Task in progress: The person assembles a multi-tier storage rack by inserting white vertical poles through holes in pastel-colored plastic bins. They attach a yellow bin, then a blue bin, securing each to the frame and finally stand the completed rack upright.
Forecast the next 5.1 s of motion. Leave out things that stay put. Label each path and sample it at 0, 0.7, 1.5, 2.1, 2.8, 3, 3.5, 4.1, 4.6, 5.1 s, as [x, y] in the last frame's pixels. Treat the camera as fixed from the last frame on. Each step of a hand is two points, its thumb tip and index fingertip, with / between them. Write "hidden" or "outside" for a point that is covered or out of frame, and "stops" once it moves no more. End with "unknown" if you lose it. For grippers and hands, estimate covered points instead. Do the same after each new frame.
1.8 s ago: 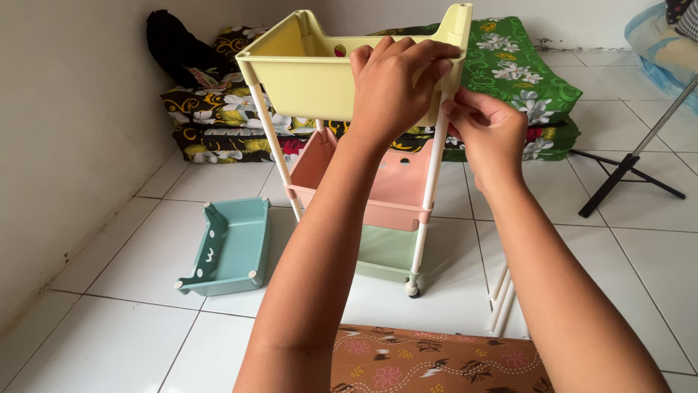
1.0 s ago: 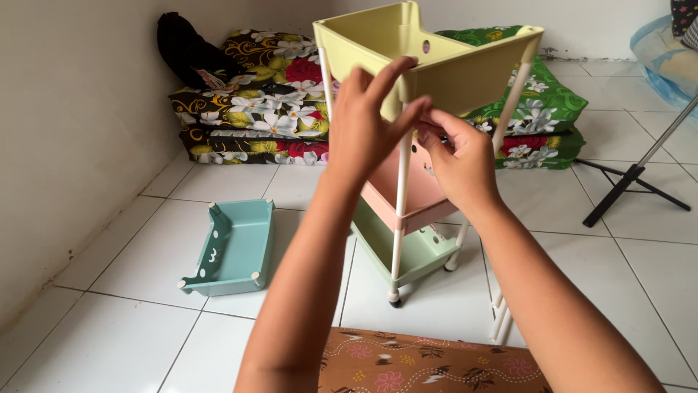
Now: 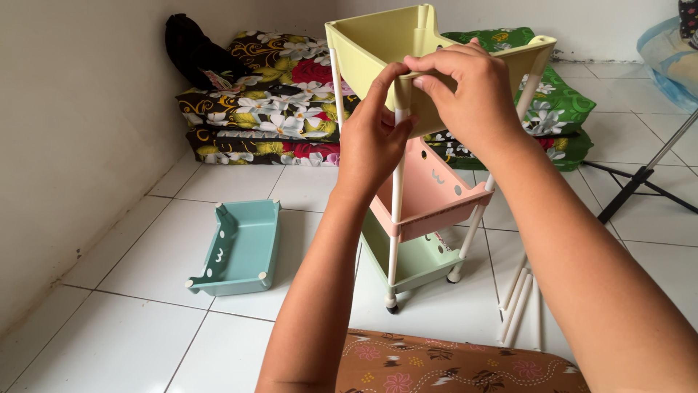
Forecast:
pastel tiered storage rack: [423, 180] [416, 174] [402, 170] [403, 169] [423, 176] [426, 176] [433, 173] [423, 175] stops
left hand: [414, 122]/[396, 63] [372, 112]/[362, 69] [496, 62]/[492, 52] [496, 65]/[491, 54] [499, 79]/[497, 68] [500, 80]/[499, 69] [443, 115]/[425, 81] [448, 136]/[433, 131] [443, 135]/[431, 128] [347, 136]/[329, 79]
right hand: [418, 82]/[412, 59] [508, 88]/[544, 40] [484, 101]/[485, 94] [477, 103]/[480, 95] [475, 119]/[513, 46] [473, 126]/[483, 69] [451, 122]/[468, 51] [442, 131]/[441, 71] [439, 127]/[441, 77] [495, 114]/[499, 81]

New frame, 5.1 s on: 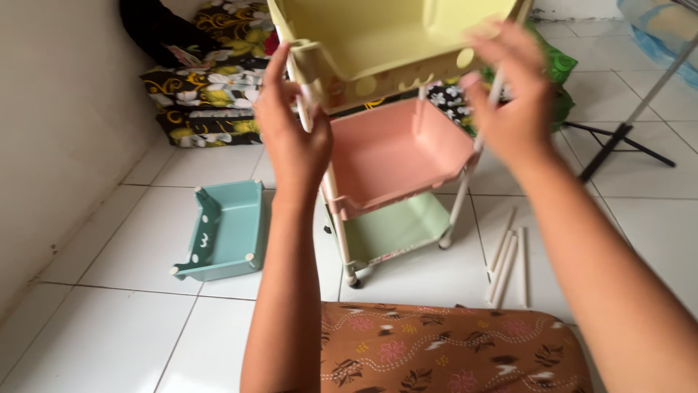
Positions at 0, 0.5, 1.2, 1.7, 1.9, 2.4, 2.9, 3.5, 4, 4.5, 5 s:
pastel tiered storage rack: [398, 153] [377, 128] [381, 115] [366, 132] [375, 132] [389, 126] [386, 125] [388, 132] [398, 137] [397, 138] [378, 132]
left hand: [312, 110]/[284, 44] [293, 53]/[283, 34] [269, 23]/[272, 9] outside/[448, 32] [427, 17]/[405, 45] [350, 3]/[343, 49] [343, 13]/[331, 52] [434, 18]/[429, 23] outside/[317, 21] [311, 11]/[313, 31] outside
right hand: [471, 77]/[473, 39] outside/[496, 1] [480, 15]/outside outside outside outside outside outside outside [506, 2]/outside outside

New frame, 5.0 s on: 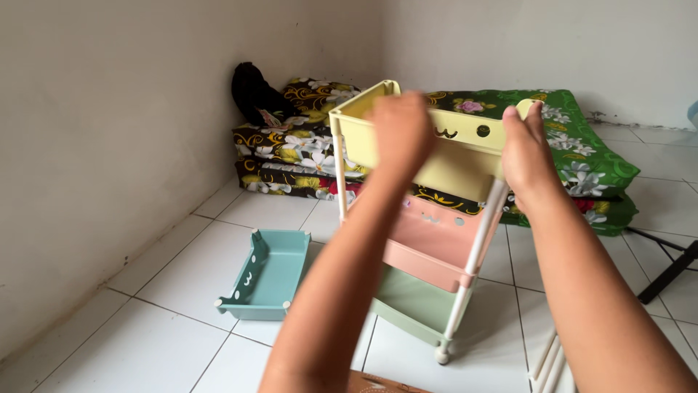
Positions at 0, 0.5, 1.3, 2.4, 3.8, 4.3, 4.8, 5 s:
pastel tiered storage rack: [420, 229] [416, 238] [397, 234] [396, 231] [424, 243] [428, 238] [401, 234] [398, 240]
teal plastic bin: [269, 275] [269, 275] [269, 275] [269, 275] [269, 275] [269, 275] [275, 286] [258, 253]
left hand: [417, 116]/[416, 109] [489, 151]/[465, 169] [376, 119]/[364, 114] [351, 158]/[350, 143] [432, 347]/[403, 316] [355, 295]/[347, 282] [288, 328]/[288, 319] [278, 306]/[280, 299]
right hand: [511, 111]/[535, 103] [528, 118]/[518, 114] [446, 124]/[439, 112] [489, 159]/[476, 152] [485, 290]/[474, 280] [484, 301]/[491, 286] [484, 306]/[485, 290] [482, 304]/[483, 288]

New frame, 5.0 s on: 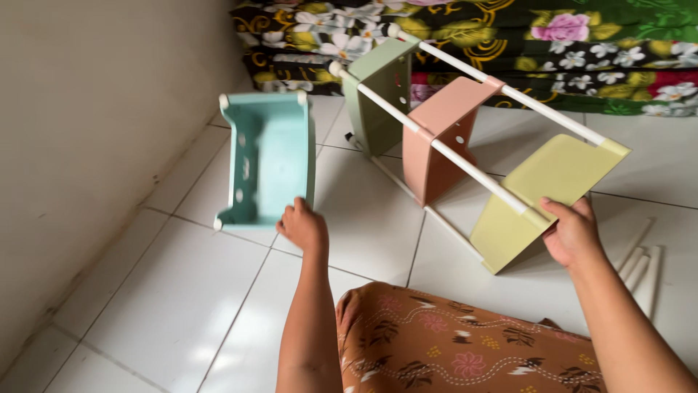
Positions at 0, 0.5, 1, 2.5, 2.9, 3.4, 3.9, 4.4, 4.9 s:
pastel tiered storage rack: [449, 140] [394, 166] [362, 180] [628, 97] [628, 97] [457, 175] [415, 186] [421, 185] [428, 181]
teal plastic bin: [268, 162] [310, 70] [500, 31] [574, 153] [596, 143] stops
white plastic pole: [635, 243] [635, 243] [635, 243] [603, 238] [618, 234] [595, 215] [589, 229] [579, 236] [581, 239]
left hand: [305, 212]/[305, 205] [325, 164]/[327, 158] [457, 156]/[454, 146] [521, 193]/[531, 189] [617, 209]/[632, 200] [491, 184]/[485, 163] [480, 178]/[479, 162] stops
right hand: [546, 201]/[549, 181] [501, 194]/[497, 174] [466, 191]/[463, 174] [584, 273]/[603, 254] [573, 250]/[583, 248] [536, 215]/[540, 206] [527, 221]/[534, 216] [524, 223]/[527, 220] [510, 223]/[522, 223]

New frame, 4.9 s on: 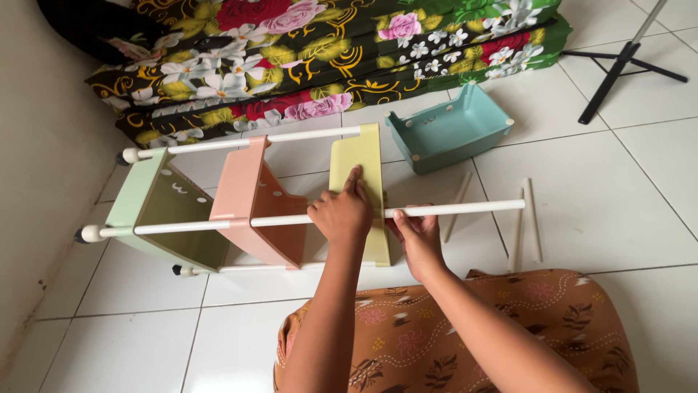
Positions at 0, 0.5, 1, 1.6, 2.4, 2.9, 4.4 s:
pastel tiered storage rack: [256, 204] [259, 166] [254, 188] [274, 204] [265, 182] [256, 191] [260, 195]
white plastic pole: [455, 209] [454, 198] [457, 209] [495, 209] [489, 202] stops
white plastic pole: [457, 207] [446, 201] [508, 159] [501, 82] [467, 118] [465, 111] [467, 109]
left hand: [358, 183]/[356, 169] [355, 180]/[354, 162] [358, 188]/[358, 172] [393, 130]/[389, 118] [402, 124]/[400, 123] [400, 125]/[399, 124] [397, 127]/[398, 127]
right hand: [398, 213]/[409, 209] [418, 232]/[422, 228] [483, 187]/[480, 184] [438, 114]/[441, 109] [411, 128]/[414, 127] [413, 126]/[415, 124] [418, 117]/[412, 126]

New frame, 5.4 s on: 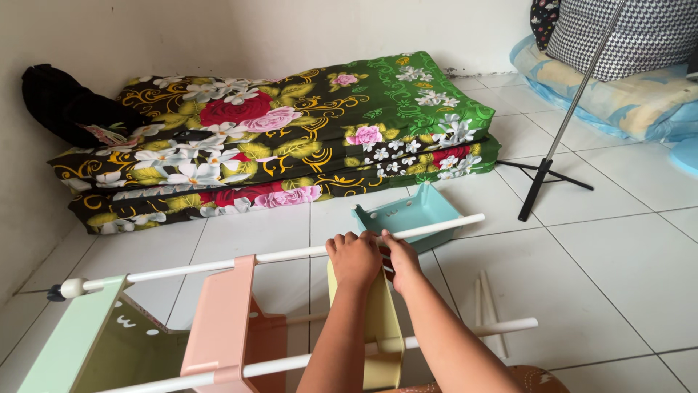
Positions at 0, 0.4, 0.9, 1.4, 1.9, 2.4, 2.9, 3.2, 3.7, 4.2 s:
pastel tiered storage rack: [233, 325] [234, 324] [231, 325] [235, 334] [229, 342] [225, 349] [225, 348] [200, 369] [204, 368] [204, 374]
white plastic pole: [473, 332] [474, 333] [471, 333] [472, 337] [472, 336] [472, 343] [467, 346] [460, 319] [466, 335] [467, 376]
white plastic pole: [433, 228] [432, 229] [427, 232] [434, 238] [433, 239] [433, 246] [429, 240] [421, 207] [432, 220] [439, 258]
left hand: [369, 240]/[371, 238] [372, 238]/[370, 234] [370, 239]/[371, 237] [363, 265]/[361, 244] [359, 300]/[350, 273] [356, 307]/[340, 279] [344, 305]/[316, 280] [337, 269]/[299, 244] [343, 287]/[319, 263] [347, 320]/[329, 291]
right hand: [385, 234]/[382, 237] [410, 230]/[409, 225] [401, 228]/[400, 230] [389, 288]/[396, 272] [423, 349]/[421, 336] [410, 347]/[418, 351] [365, 264]/[363, 282] [365, 264]/[366, 279] [416, 242]/[430, 222] [411, 246]/[436, 266]

